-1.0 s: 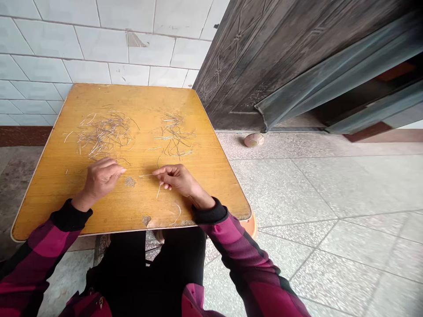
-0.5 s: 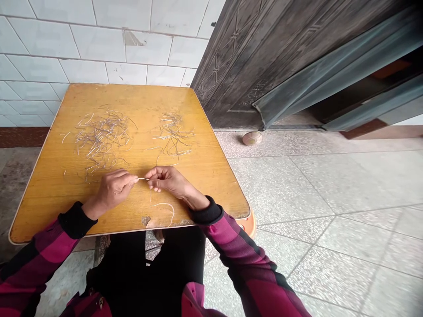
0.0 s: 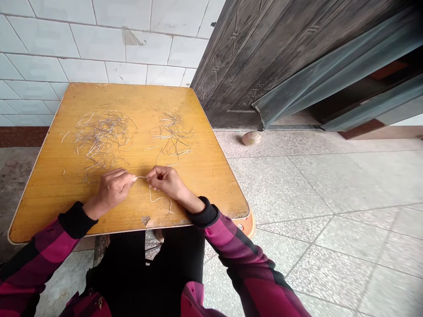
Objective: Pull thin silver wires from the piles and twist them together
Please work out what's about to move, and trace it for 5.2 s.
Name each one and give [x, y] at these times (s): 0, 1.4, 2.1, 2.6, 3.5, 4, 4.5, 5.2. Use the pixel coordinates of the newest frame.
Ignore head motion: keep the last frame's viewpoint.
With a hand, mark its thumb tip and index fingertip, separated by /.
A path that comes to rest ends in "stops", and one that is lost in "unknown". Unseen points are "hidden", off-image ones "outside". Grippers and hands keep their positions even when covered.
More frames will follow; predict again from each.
thin silver wire: [147, 180] [147, 179] [155, 196] [153, 186] [146, 190] [145, 190] [143, 189] [143, 187]
left hand: [132, 177]/[133, 183] [135, 177]/[137, 179] [138, 175]/[135, 183] [144, 174]/[145, 179] [144, 175]/[146, 180] [142, 175]/[146, 179] [141, 175]/[144, 182] [143, 177]/[142, 185]
right hand: [146, 180]/[148, 181] [146, 177]/[146, 179] [162, 196]/[157, 193] [163, 196]/[158, 194] [155, 200]/[149, 201] [151, 203]/[146, 203] [144, 203]/[140, 207] [136, 200]/[133, 202]

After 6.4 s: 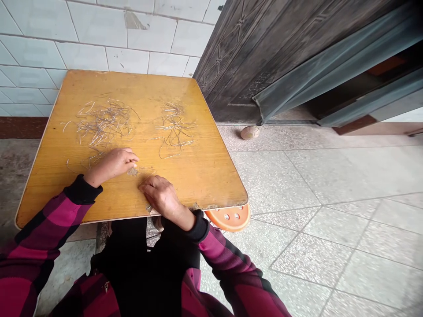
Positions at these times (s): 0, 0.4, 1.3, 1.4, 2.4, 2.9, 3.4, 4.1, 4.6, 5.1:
thin silver wire: [143, 178] [145, 179] [147, 179] [146, 179] [149, 186] [152, 187] [152, 188] [152, 186] [148, 174] [151, 173]
left hand: [133, 162]/[136, 163] [136, 181]/[143, 178] [151, 209]/[147, 190] [151, 209]/[148, 191] [149, 207]/[148, 192] [149, 207]/[148, 192] [148, 206]/[148, 192] [143, 205]/[146, 193] [143, 187]/[146, 172] [142, 187]/[145, 173]
right hand: [144, 188]/[139, 189] [149, 190]/[143, 186] [156, 190]/[156, 191] [154, 189]/[153, 191] [161, 183]/[159, 188] [168, 183]/[165, 187] [161, 190]/[160, 185] [187, 183]/[181, 182] [154, 188]/[149, 169] [162, 188]/[158, 169]

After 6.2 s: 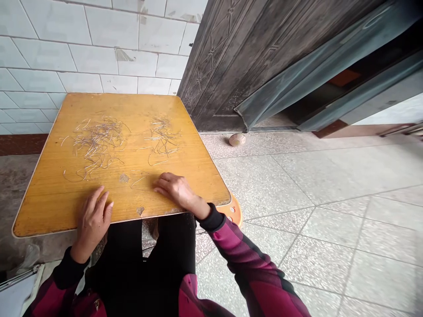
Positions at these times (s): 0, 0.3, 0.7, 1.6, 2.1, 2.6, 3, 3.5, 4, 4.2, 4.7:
thin silver wire: [139, 180] [139, 180] [139, 180] [142, 174] [166, 152] [170, 145] hidden hidden hidden hidden hidden
thin silver wire: hidden hidden hidden hidden hidden [111, 162] [114, 157] [128, 163] [140, 157] [138, 154] [162, 140]
left hand: [111, 204]/[111, 190] [112, 204]/[112, 191] [112, 204]/[113, 194] [111, 205]/[114, 195] [101, 198]/[103, 189] [108, 162]/[106, 164] [111, 159]/[111, 162] [124, 167]/[125, 165] [118, 162]/[120, 162] [116, 161]/[121, 158] [109, 157]/[111, 158]
right hand: [156, 187]/[156, 186] [157, 165]/[157, 168] [160, 153]/[160, 155] [151, 182]/[154, 186] [167, 152]/[166, 154] [140, 167]/[137, 167] [133, 166]/[130, 162] [132, 157]/[131, 158] [142, 148]/[142, 148] [142, 147]/[142, 148] [163, 136]/[163, 139]

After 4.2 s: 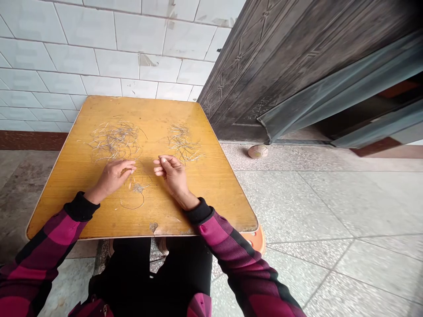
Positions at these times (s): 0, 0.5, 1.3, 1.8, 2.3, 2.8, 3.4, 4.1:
thin silver wire: [156, 165] [183, 151] [185, 202] [169, 202] [168, 195] [162, 189] stops
left hand: [132, 169]/[136, 167] [125, 165]/[127, 166] [148, 201]/[155, 185] [150, 197]/[158, 196] [159, 186]/[159, 189] [153, 182]/[156, 185] [154, 187]/[154, 191] [154, 186]/[153, 192]
right hand: [161, 158]/[160, 157] [185, 147]/[183, 149] [198, 207]/[193, 203] [185, 226]/[176, 217] [178, 230]/[170, 223] [180, 219]/[172, 213] [167, 203]/[172, 201] [171, 187]/[171, 187]

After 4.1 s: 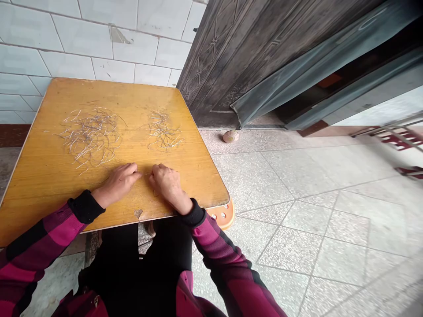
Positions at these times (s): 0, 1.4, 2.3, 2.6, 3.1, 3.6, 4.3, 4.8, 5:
thin silver wire: [145, 174] [142, 178] [151, 179] [148, 184] [144, 181] [150, 179] [151, 181] [143, 185] [142, 184]
left hand: [137, 174]/[136, 181] [145, 182]/[136, 188] [136, 179]/[130, 185] [130, 187]/[121, 192] [128, 174]/[124, 180] [140, 176]/[141, 181] [141, 174]/[141, 181] [141, 174]/[142, 179] [140, 174]/[142, 177]
right hand: [153, 174]/[153, 174] [151, 182]/[141, 177] [163, 184]/[158, 183] [164, 187]/[158, 186] [160, 186]/[156, 185] [160, 185]/[156, 183] [162, 190]/[161, 194] [147, 203]/[139, 202] [145, 205]/[138, 201]

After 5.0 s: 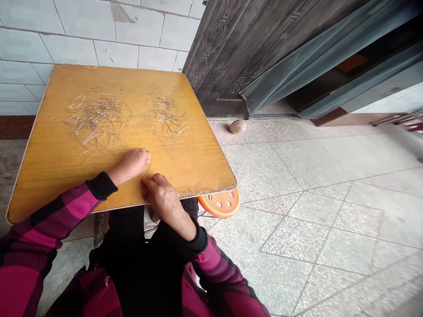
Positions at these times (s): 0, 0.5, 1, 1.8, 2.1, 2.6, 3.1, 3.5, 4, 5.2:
thin silver wire: [148, 170] [147, 171] [147, 169] [147, 168] [143, 170] [143, 174] [143, 177] [142, 179] [143, 180] [152, 182]
left hand: [146, 160]/[148, 164] [146, 160]/[148, 164] [146, 160]/[147, 163] [151, 161]/[148, 164] [136, 164]/[138, 168] [135, 197]/[142, 185] [141, 202]/[144, 187] stops
right hand: [152, 189]/[144, 186] [148, 186]/[141, 187] [145, 184]/[139, 186] [145, 187]/[138, 184] [146, 186]/[139, 181] [147, 187]/[142, 184] [146, 185]/[144, 188] [147, 186]/[146, 188] [154, 185]/[153, 188] [172, 180]/[169, 184]

